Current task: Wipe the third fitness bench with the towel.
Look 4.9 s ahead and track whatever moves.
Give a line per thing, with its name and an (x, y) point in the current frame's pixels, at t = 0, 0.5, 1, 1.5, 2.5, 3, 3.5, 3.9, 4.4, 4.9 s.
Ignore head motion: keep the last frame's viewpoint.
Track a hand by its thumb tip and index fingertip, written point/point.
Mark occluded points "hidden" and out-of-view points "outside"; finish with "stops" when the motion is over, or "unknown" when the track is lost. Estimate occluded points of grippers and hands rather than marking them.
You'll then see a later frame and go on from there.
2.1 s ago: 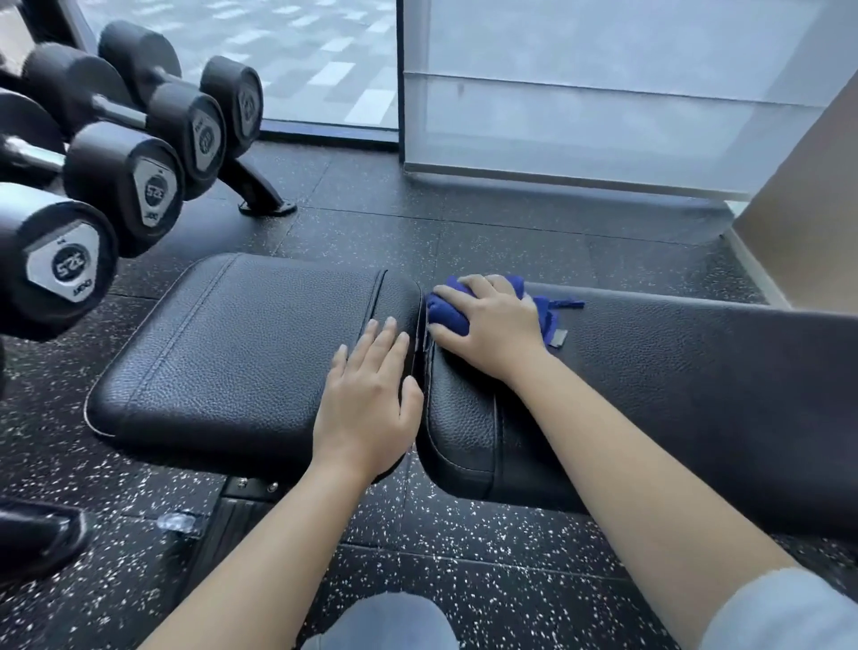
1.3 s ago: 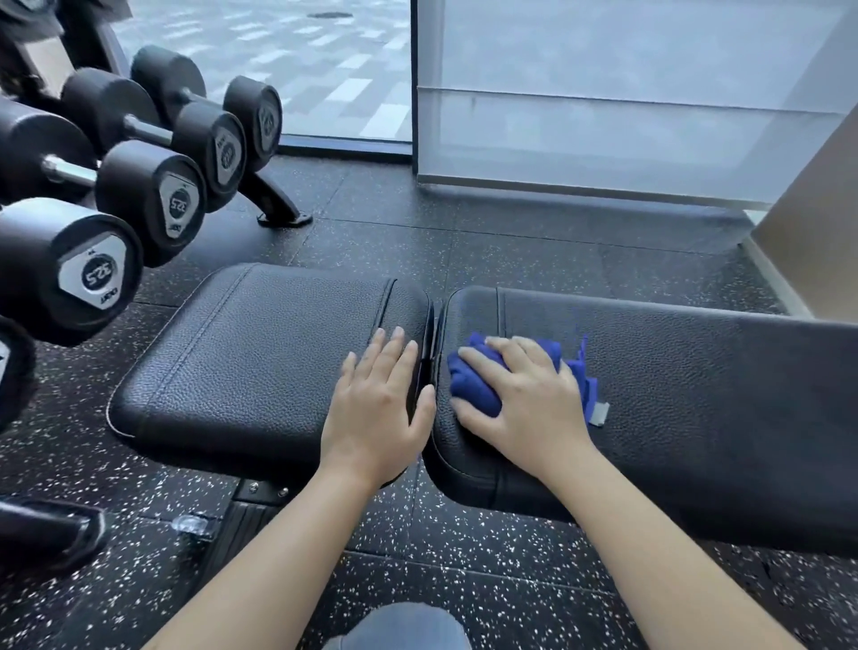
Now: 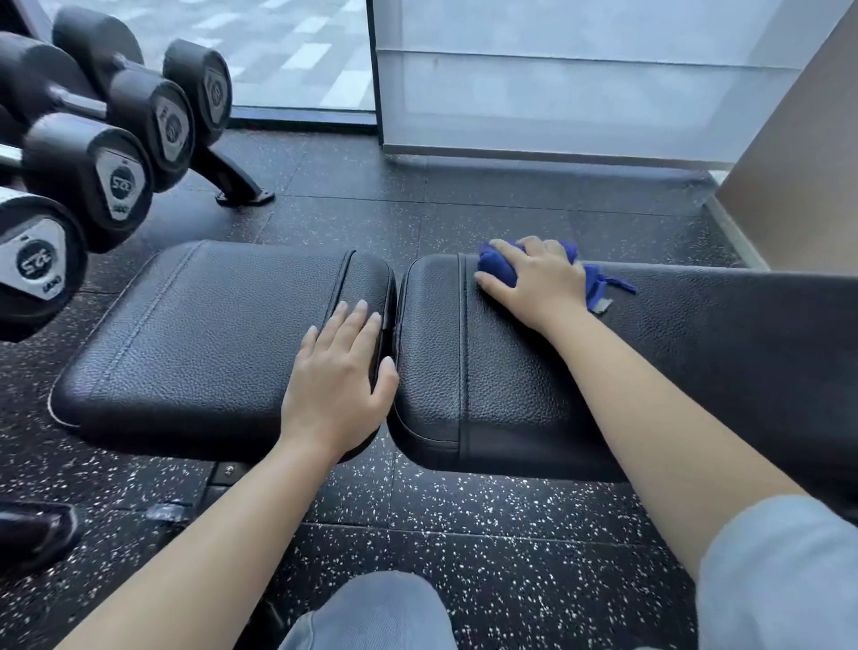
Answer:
blue towel: (532, 268) (500, 392) (561, 404) (773, 420) (857, 422) outside outside outside outside outside
left hand: (388, 355)/(372, 318) (380, 359)/(371, 311) (385, 367)/(370, 321) (645, 419)/(632, 361) (794, 421)/(771, 356) outside/(857, 365) outside outside outside outside
right hand: (477, 273)/(493, 240) (437, 419)/(444, 365) (504, 432)/(510, 380) (707, 441)/(707, 393) (791, 425)/(799, 381) (828, 419)/(839, 385) outside outside outside outside

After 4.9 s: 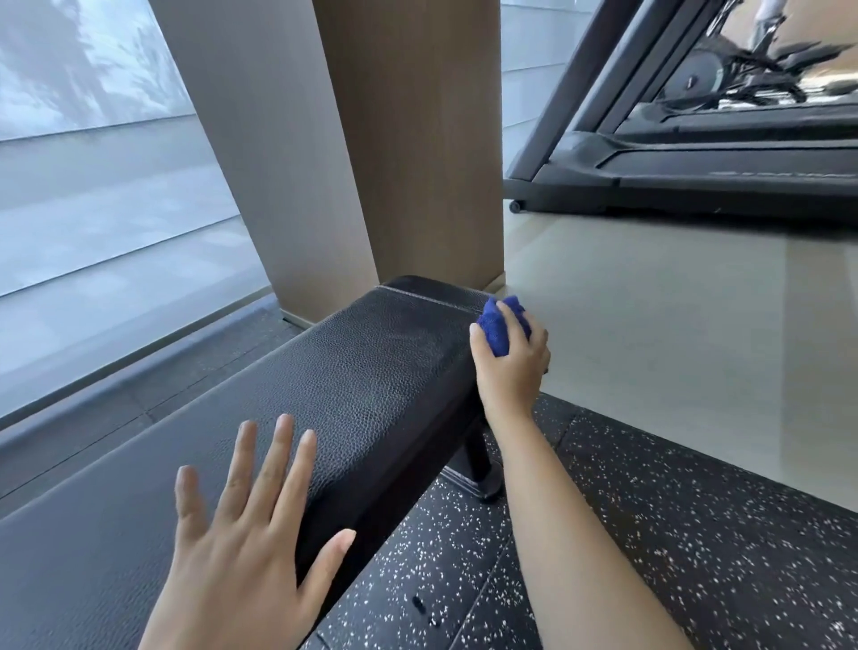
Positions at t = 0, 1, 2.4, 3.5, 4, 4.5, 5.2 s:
blue towel: (504, 327) (407, 423) (252, 581) (280, 550) (270, 549) (262, 558) outside
left hand: (350, 516)/(306, 445) (333, 508)/(309, 447) outside/(108, 632) outside outside/(126, 649) outside/(107, 627) outside
right hand: (473, 322)/(490, 307) (361, 420)/(393, 392) (178, 590)/(249, 526) (212, 563)/(282, 503) (208, 565)/(274, 494) (200, 572)/(260, 508) outside/(178, 593)

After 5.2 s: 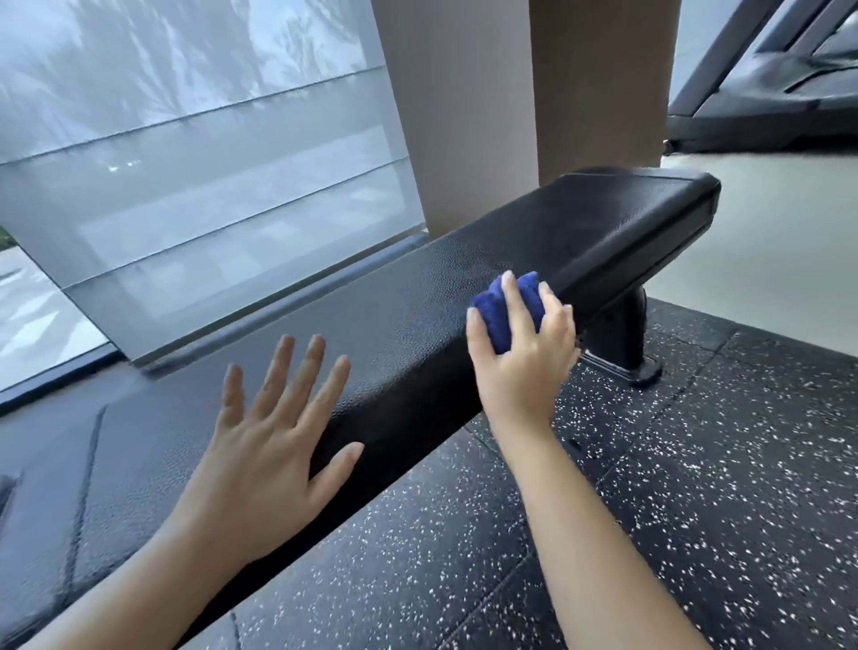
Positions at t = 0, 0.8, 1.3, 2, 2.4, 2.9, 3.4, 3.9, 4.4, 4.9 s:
blue towel: (511, 311) (511, 313) (357, 428) (277, 482) (366, 420) (94, 610) (177, 563) (63, 632) outside outside
left hand: (362, 437)/(341, 363) (362, 432)/(339, 354) (212, 493)/(173, 407) (87, 560)/(65, 471) (80, 569)/(48, 479) outside outside outside outside outside
right hand: (471, 306)/(501, 282) (480, 301)/(501, 286) (289, 428)/(330, 388) (197, 487)/(249, 434) (314, 418)/(356, 379) outside/(44, 555) (87, 577)/(147, 505) outside outside outside

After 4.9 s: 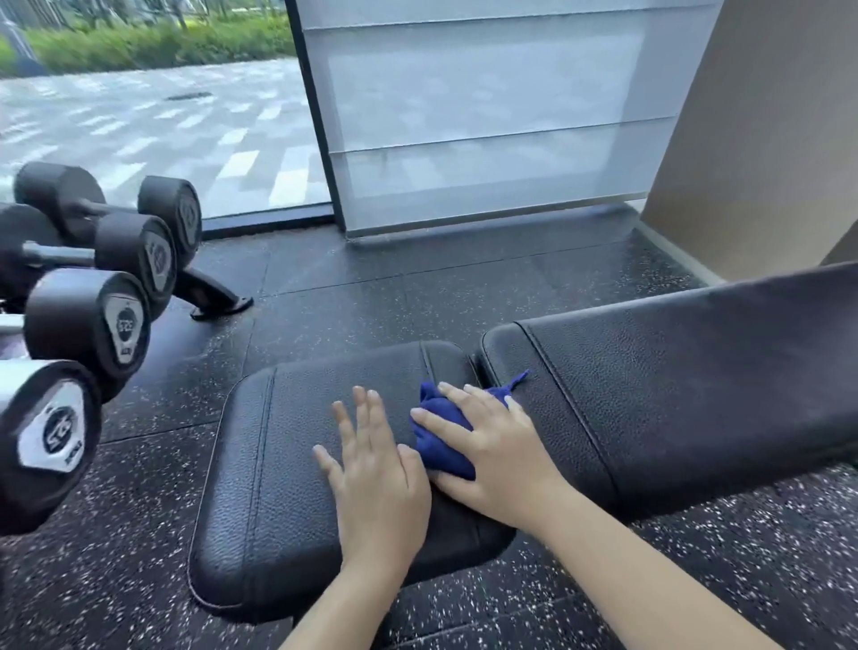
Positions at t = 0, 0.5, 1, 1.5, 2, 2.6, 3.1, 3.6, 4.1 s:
blue towel: (456, 429) (426, 363) (421, 359) (456, 448) (434, 453) (374, 383) (352, 369) (372, 503) (274, 387)
left hand: (401, 443)/(371, 382) (400, 481)/(374, 440) (396, 476)/(371, 436) (393, 470)/(362, 422) (386, 472)/(364, 413) (315, 482)/(283, 418) (305, 480)/(283, 420) (264, 503)/(253, 454) (254, 507)/(243, 460)
right hand: (427, 466)/(419, 405) (407, 394)/(398, 352) (400, 387)/(393, 343) (439, 491)/(415, 439) (413, 495)/(392, 444) (347, 422)/(337, 381) (322, 404)/(315, 362) (345, 567)/(316, 509) (249, 422)/(242, 384)

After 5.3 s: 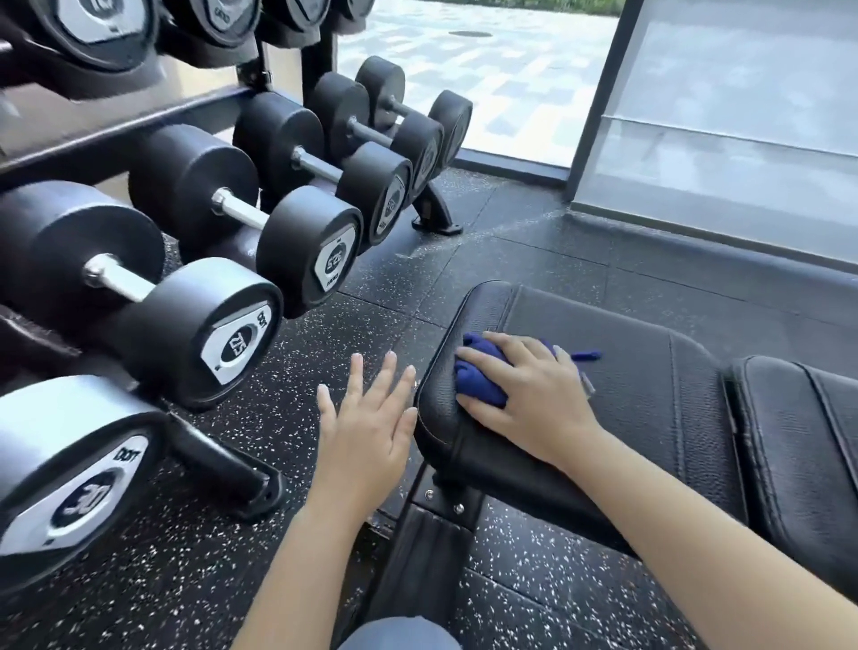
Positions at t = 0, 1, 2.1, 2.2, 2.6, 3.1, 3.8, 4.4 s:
blue towel: (492, 371) (500, 457) (673, 551) (637, 525) (644, 532) (522, 479) (483, 463) (477, 445)
left hand: (415, 406)/(413, 374) (412, 464)/(404, 410) (482, 462)/(475, 389) (476, 459)/(471, 383) (444, 448)/(442, 374) (401, 446)/(404, 389) (344, 425)/(348, 373) (388, 414)/(393, 360)
right hand: (459, 394)/(460, 360) (469, 496)/(462, 443) (595, 541)/(621, 493) (551, 522)/(577, 468) (564, 527)/(587, 480) (461, 485)/(477, 438) (442, 469)/(458, 422) (448, 475)/(449, 409)

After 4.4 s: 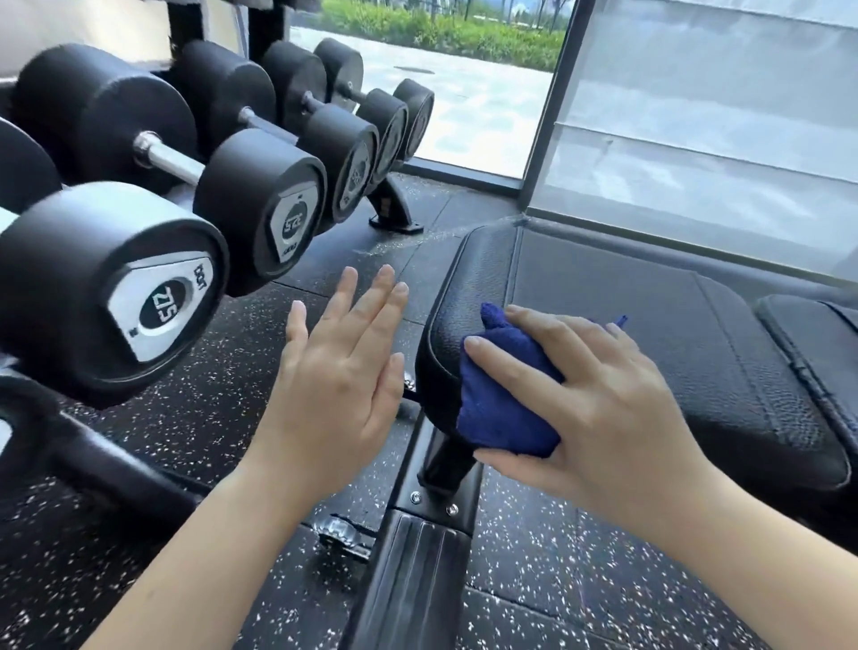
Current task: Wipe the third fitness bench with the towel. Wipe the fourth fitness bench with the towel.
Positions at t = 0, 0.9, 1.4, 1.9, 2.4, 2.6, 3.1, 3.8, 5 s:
blue towel: (519, 385) hidden hidden hidden hidden hidden hidden outside outside

